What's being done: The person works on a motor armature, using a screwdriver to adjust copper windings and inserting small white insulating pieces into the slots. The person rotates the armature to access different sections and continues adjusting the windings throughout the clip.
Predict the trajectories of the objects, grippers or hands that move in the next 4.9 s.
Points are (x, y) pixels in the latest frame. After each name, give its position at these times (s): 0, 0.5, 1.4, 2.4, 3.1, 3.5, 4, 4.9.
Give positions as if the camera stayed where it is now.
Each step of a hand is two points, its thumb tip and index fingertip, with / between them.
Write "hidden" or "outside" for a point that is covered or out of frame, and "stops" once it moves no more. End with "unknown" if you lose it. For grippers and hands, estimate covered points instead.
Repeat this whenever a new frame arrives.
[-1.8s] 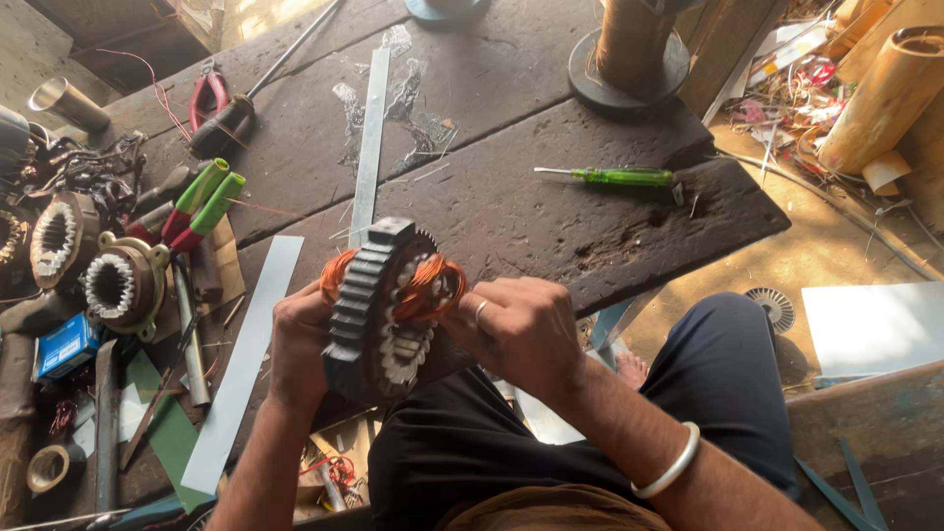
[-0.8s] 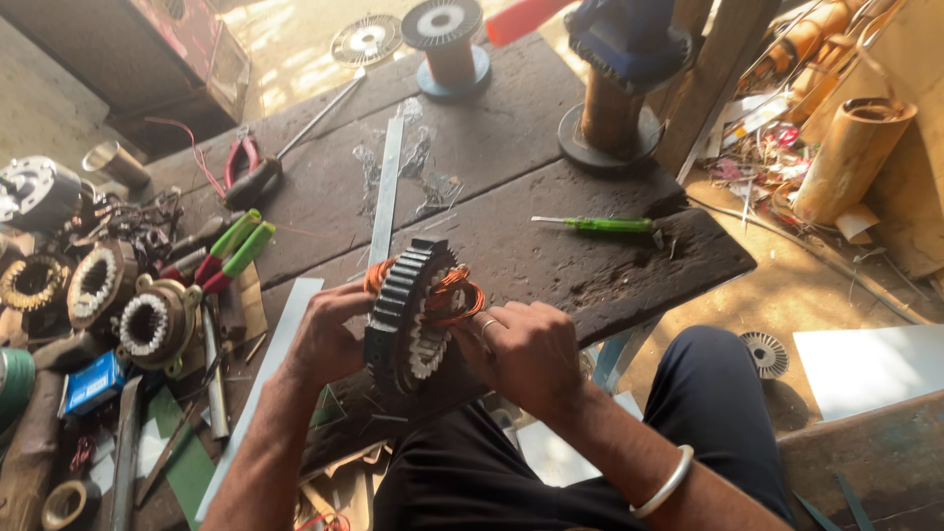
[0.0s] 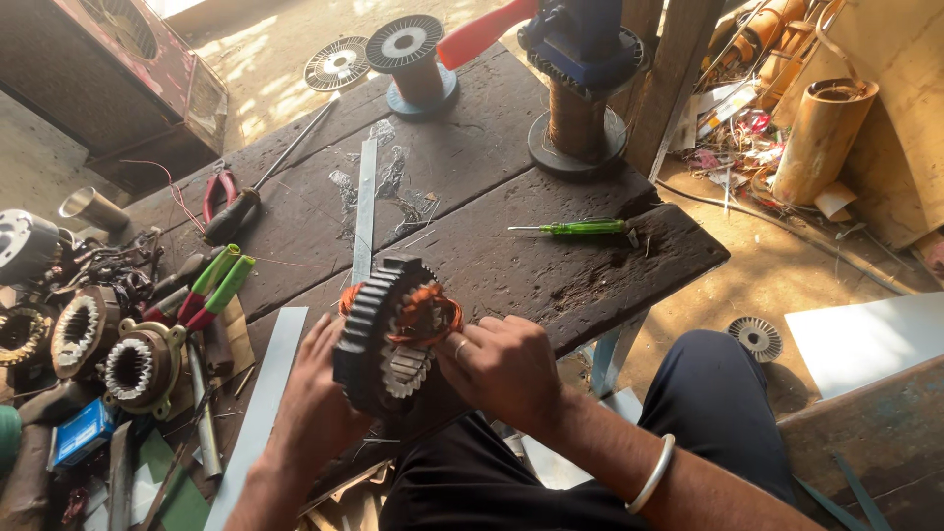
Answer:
black motor stator with copper windings: (388, 335) (372, 326) (402, 298) stops
small green screwdriver: (575, 229) (575, 229) (575, 229) (596, 277) (453, 327) (469, 324) (489, 338) (482, 346)
left hand: (384, 388)/(379, 335) (420, 389)/(396, 345) (409, 369)/(390, 333) (393, 371)/(389, 345) (406, 368)/(394, 349) (406, 368)/(399, 343) (404, 366)/(398, 342) (405, 368)/(403, 336)
right hand: (434, 344)/(455, 347) (425, 339)/(437, 336) (437, 337)/(437, 322) (583, 289)/(574, 273) (435, 330)/(444, 326) (459, 333)/(458, 327) (480, 348)/(472, 326) (471, 356)/(464, 335)

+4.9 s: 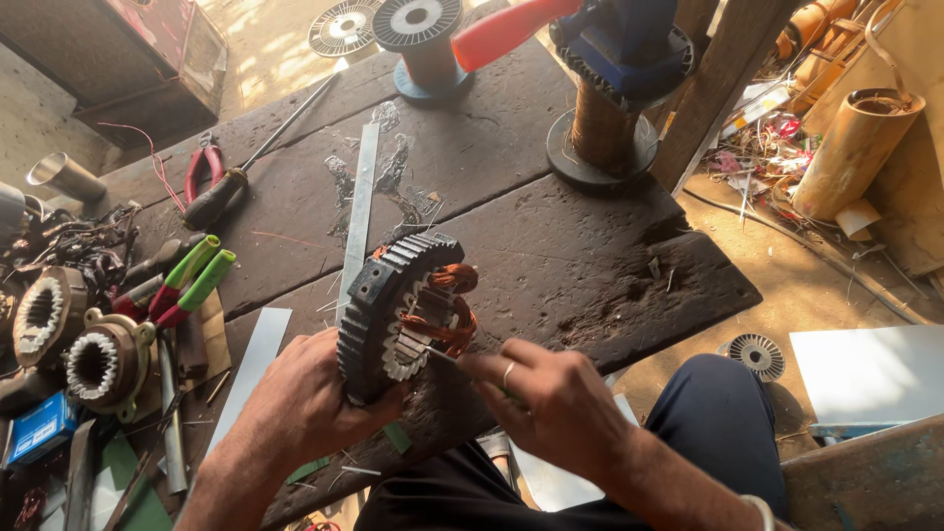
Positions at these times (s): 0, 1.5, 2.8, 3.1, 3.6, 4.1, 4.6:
black motor stator with copper windings: (398, 314) (403, 323) (397, 334) (408, 320) (405, 311) stops
small green screwdriver: (487, 378) (496, 388) hidden hidden (511, 376) (547, 336) (579, 301)
left hand: (400, 397)/(400, 360) (408, 395)/(390, 364) (395, 412)/(396, 357) (409, 400)/(410, 360) (414, 389)/(414, 350) (379, 423)/(388, 344) (367, 322)/(398, 299)
right hand: (474, 389)/(468, 364) (498, 394)/(479, 358) (465, 378)/(450, 348) (469, 375)/(456, 355) (506, 393)/(487, 361) (512, 312)/(512, 294) (447, 350)/(454, 345)

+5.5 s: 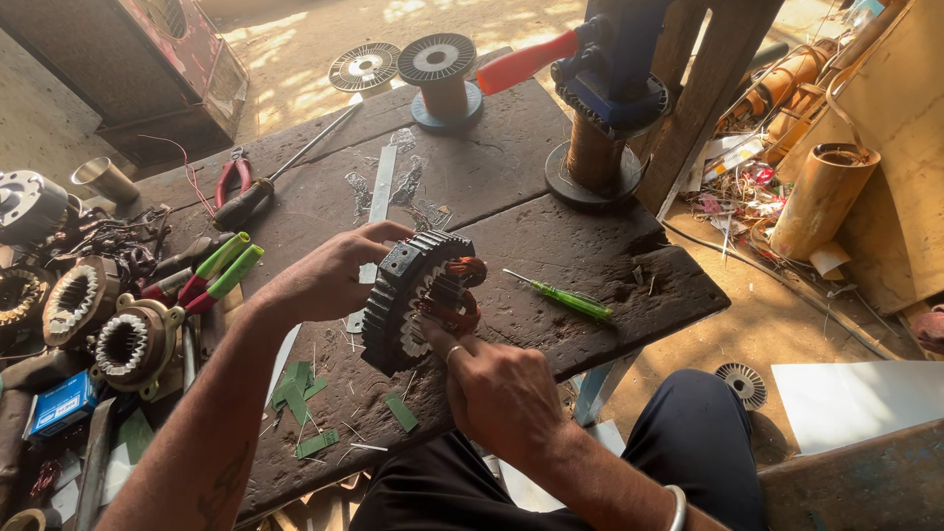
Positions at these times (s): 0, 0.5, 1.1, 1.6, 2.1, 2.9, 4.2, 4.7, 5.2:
left hand: (389, 293)/(421, 268) (387, 293)/(427, 265) (379, 324)/(402, 303) (384, 326)/(409, 314) (392, 318)/(412, 307) (413, 320)/(418, 307) (394, 333)/(401, 313) (392, 329)/(392, 318) (389, 330)/(391, 311)
right hand: (447, 359)/(432, 322) (448, 354)/(434, 307) (450, 378)/(433, 316) (439, 337)/(437, 314) (443, 342)/(454, 344) (447, 344)/(449, 340) (447, 344)/(455, 339) stops

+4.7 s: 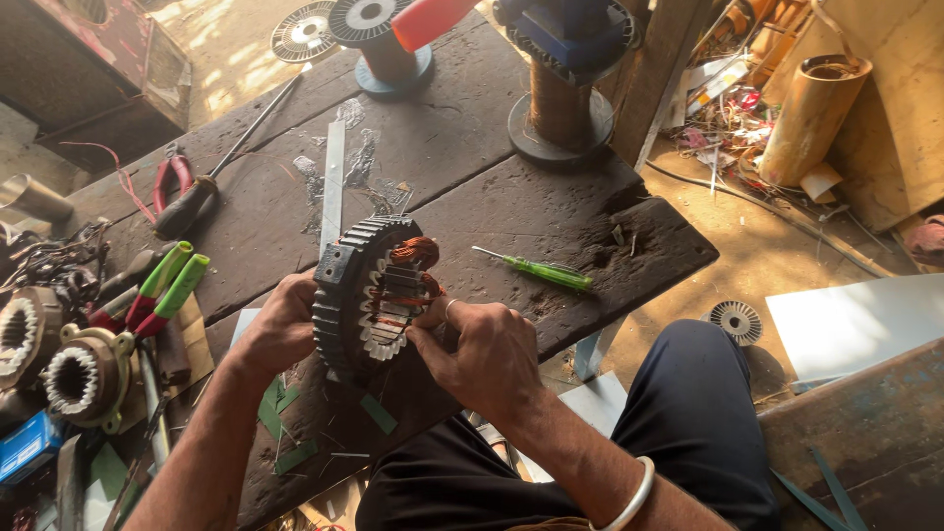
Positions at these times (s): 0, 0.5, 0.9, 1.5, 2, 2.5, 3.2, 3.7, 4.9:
small green screwdriver: (540, 270) (540, 270) (540, 270) (540, 270) (540, 270) (518, 273) (452, 330) (427, 328) (523, 275)
left hand: (357, 322)/(357, 310) (353, 324)/(353, 304) (387, 379)/(362, 310) (403, 367)/(365, 294) (397, 370)/(358, 292) (394, 373)/(367, 310) (391, 369)/(362, 346) stops
right hand: (412, 332)/(424, 328) (412, 329)/(422, 326) (413, 326)/(422, 322) (405, 333)/(412, 321) (406, 333)/(421, 330) (488, 280)/(503, 264) (431, 343)/(430, 324) (414, 340)/(407, 316) (417, 324)/(420, 308)

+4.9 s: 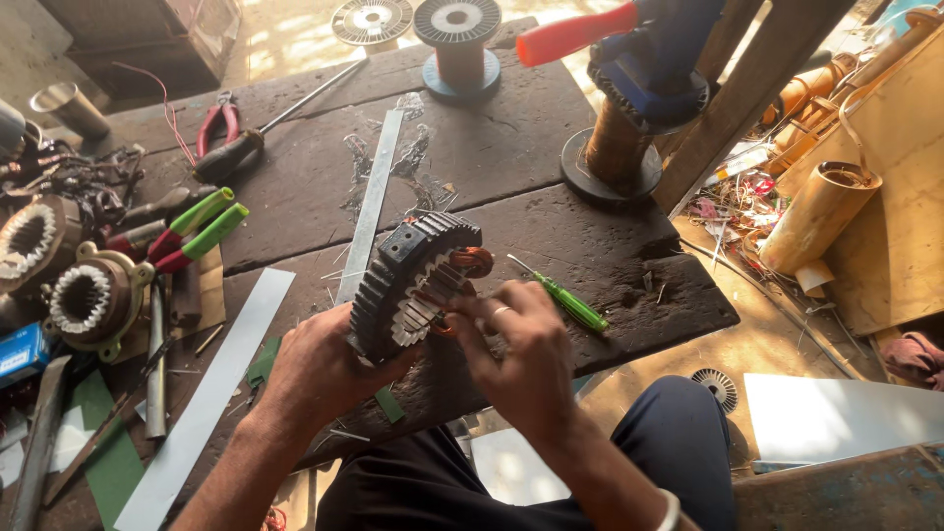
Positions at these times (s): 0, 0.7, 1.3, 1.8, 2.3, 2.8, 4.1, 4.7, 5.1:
left hand: (416, 361)/(393, 331) (419, 361)/(399, 328) (421, 362)/(402, 328) (394, 375)/(392, 313) (397, 375)/(394, 320) (344, 325)/(372, 294) (385, 296)/(389, 272) (401, 297)/(414, 299) (401, 296)/(418, 302)
right hand: (455, 322)/(460, 307) (463, 295)/(465, 281) (454, 324)/(438, 315) (460, 340)/(442, 315) (440, 327)/(446, 309) (441, 327)/(448, 323) (431, 332)/(450, 336) (435, 331)/(453, 333) (460, 331)/(464, 324)

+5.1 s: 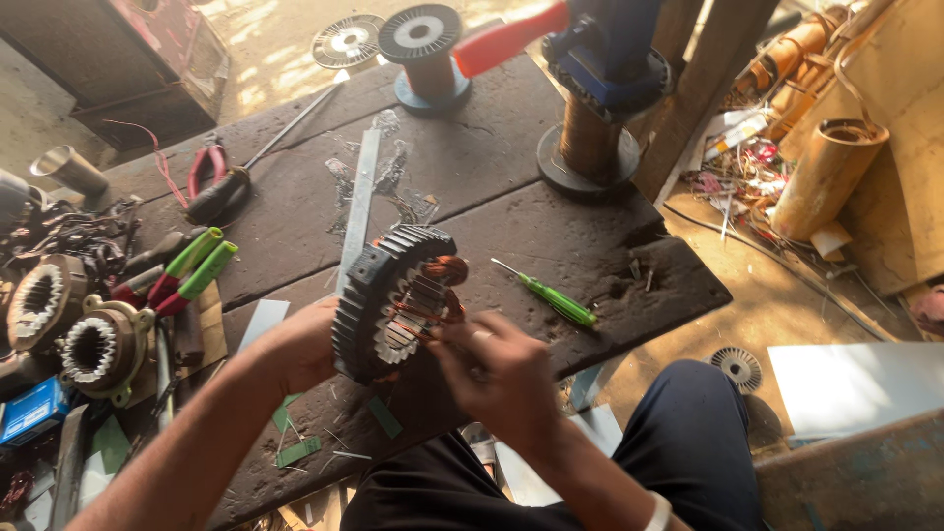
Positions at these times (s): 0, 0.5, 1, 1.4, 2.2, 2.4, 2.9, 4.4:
small green screwdriver: (549, 295) (566, 291) (448, 339) (443, 331) (585, 296) (556, 289) stops
left hand: (386, 309)/(405, 313) (374, 318)/(390, 319) (381, 315)/(394, 318) (384, 317)/(395, 316) (381, 316)/(393, 317) (378, 318)/(387, 321) (374, 316)/(393, 314) (383, 317)/(402, 286)
right hand: (440, 337)/(444, 331) (564, 304)/(568, 286) (446, 354)/(425, 326) (446, 354)/(420, 328) (559, 305)/(557, 276) (490, 308)/(492, 283) (411, 349)/(421, 325) (424, 341)/(440, 337)

